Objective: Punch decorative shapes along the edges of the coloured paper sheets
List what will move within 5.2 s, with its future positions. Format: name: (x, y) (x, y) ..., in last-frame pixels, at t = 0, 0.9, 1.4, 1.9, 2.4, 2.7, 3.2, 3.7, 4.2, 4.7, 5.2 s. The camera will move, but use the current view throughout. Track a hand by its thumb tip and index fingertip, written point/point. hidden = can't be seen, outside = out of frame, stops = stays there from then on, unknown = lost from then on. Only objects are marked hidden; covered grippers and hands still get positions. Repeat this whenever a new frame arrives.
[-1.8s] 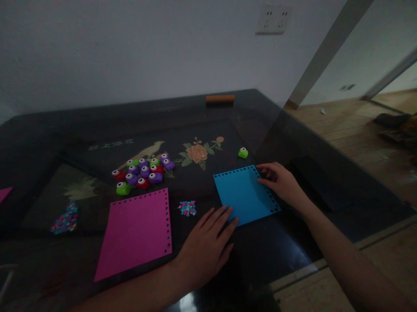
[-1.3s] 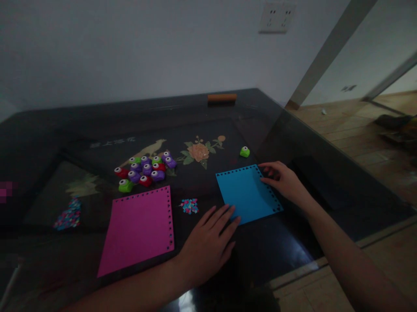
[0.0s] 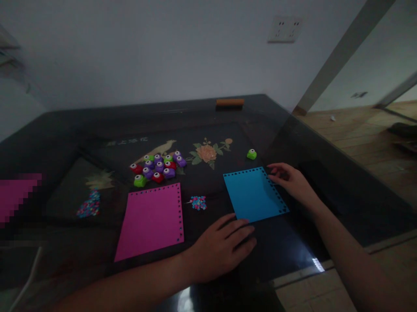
pink paper sheet with punched edges: (152, 219) (152, 219) (152, 219) (152, 219) (152, 219) (152, 219) (151, 216) (143, 205) (147, 186) (144, 180) (156, 186)
left hand: (243, 247)/(254, 241) (140, 195)/(149, 189) (141, 205)/(140, 191) (144, 207)/(143, 190) (144, 207)/(142, 190) (143, 207)/(138, 194) (136, 201)/(134, 197) (125, 188)/(122, 185) (135, 193)/(140, 193) (139, 201)/(132, 218) (150, 204)/(141, 223)
right hand: (269, 176)/(268, 168) (270, 170)/(270, 165) (183, 195)/(179, 184) (172, 202)/(173, 183) (173, 200)/(171, 182) (173, 202)/(174, 184) (173, 200)/(176, 188) (170, 188)/(177, 190) (174, 173)/(184, 175) (176, 167)/(186, 169) (194, 163)/(200, 179)

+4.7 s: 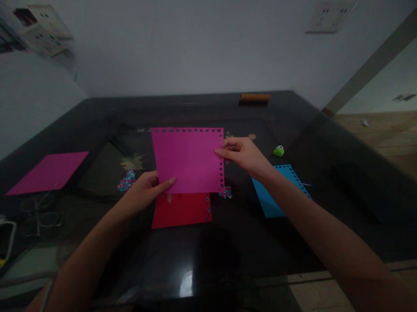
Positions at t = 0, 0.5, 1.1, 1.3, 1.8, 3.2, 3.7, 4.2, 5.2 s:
pink paper sheet with punched edges: (189, 160) (200, 167) (216, 176) (215, 178) (214, 178) (217, 180) (224, 181) (238, 167) (244, 160)
purple craft punch: (178, 158) (178, 158) (178, 158) (178, 158) (178, 158) (178, 158) (178, 158) (178, 158) (171, 150)
left hand: (178, 180)/(170, 195) (188, 185)/(178, 201) (203, 194)/(194, 213) (203, 194)/(193, 213) (203, 196)/(194, 213) (204, 198)/(195, 214) (209, 198)/(203, 211) (177, 164)/(179, 161) (177, 154)/(171, 149)
right hand: (214, 152)/(221, 156) (232, 150)/(234, 167) (246, 183)/(246, 190) (245, 183)/(245, 189) (245, 184)/(244, 189) (240, 188)/(242, 196) unknown

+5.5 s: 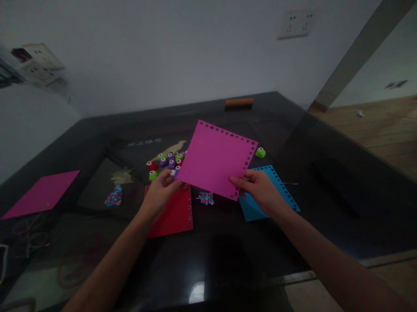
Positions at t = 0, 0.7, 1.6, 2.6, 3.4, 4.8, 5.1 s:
pink paper sheet with punched edges: (218, 159) (215, 158) (211, 158) (210, 158) (209, 155) stops
purple craft punch: (175, 174) (200, 196) (208, 205) (206, 202) stops
left hand: (186, 179)/(182, 174) (202, 196)/(204, 191) (214, 211)/(212, 196) (210, 202)/(211, 198) stops
right hand: (228, 180)/(230, 183) (223, 186)/(224, 180) (217, 189)/(221, 186) (210, 193)/(217, 196) (211, 191)/(216, 196) (210, 193)/(215, 197) (210, 193)/(217, 200)

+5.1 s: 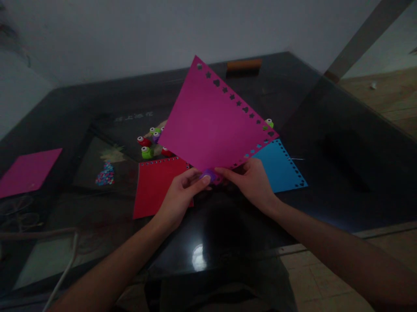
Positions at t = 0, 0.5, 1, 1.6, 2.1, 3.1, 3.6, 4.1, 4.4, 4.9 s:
pink paper sheet with punched edges: (214, 122) (214, 123) (217, 125) (216, 122) (216, 122) (233, 112) (235, 108) (236, 107) (235, 108) (228, 116)
purple craft punch: (209, 177) (209, 177) (209, 178) (209, 177) (210, 177) (201, 171) (200, 176) (202, 179) (201, 178) (199, 173)
left hand: (212, 178)/(214, 171) (211, 178)/(214, 170) (211, 178)/(214, 169) (213, 177)/(216, 168) (213, 177)/(215, 169) (208, 176)/(205, 166) (201, 183)/(208, 167) (199, 185)/(210, 171) (198, 184)/(207, 170) (202, 178)/(204, 165)
right hand: (213, 168)/(220, 176) (213, 169)/(219, 175) (213, 169)/(217, 173) (214, 169)/(219, 174) (214, 169)/(218, 173) (225, 156)/(231, 162) (227, 155)/(232, 161) (227, 155)/(232, 161) (227, 156)/(232, 161) (236, 147)/(235, 155)

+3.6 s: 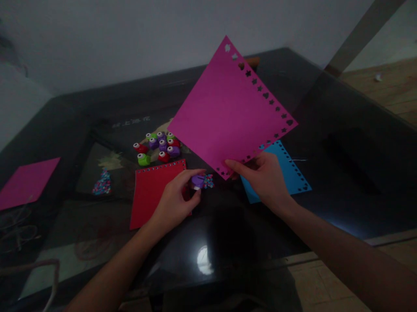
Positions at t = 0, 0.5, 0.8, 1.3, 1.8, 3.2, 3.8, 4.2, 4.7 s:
pink paper sheet with punched edges: (231, 111) (231, 110) (231, 111) (224, 119) (231, 117) (259, 182) (259, 180) (266, 174) (294, 127)
purple craft punch: (197, 182) (200, 185) (199, 184) (196, 179) (195, 178) (246, 113) (254, 117) stops
left hand: (199, 189)/(205, 172) (197, 192)/(208, 176) (196, 191)/(205, 175) (199, 184)/(202, 171) (200, 181)/(202, 168) (251, 115)/(247, 116) (258, 117)/(254, 112) (238, 157)/(248, 148) (246, 204)/(257, 190)
right hand: (224, 161)/(230, 167) (224, 161)/(230, 166) (224, 161)/(230, 167) (233, 151)/(233, 160) (247, 139)/(243, 136) (287, 182)/(280, 178) (286, 179)/(285, 178) (292, 165)/(291, 171) (315, 138)/(315, 133)

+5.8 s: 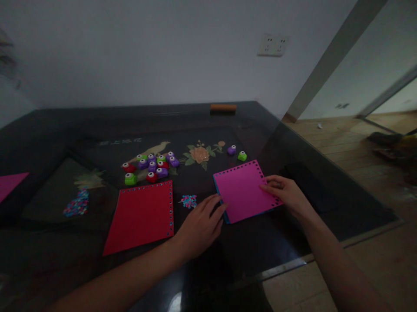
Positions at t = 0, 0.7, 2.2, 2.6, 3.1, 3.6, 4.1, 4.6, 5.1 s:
left hand: (219, 219)/(229, 206) (214, 221)/(229, 207) (215, 220)/(227, 207) (214, 220)/(227, 207) (215, 219)/(227, 207) (226, 239)/(241, 228) stops
right hand: (260, 186)/(262, 181) (258, 187)/(261, 183) (257, 188)/(258, 179) (261, 185)/(263, 180) (259, 186)/(260, 182) (246, 170)/(247, 168) stops

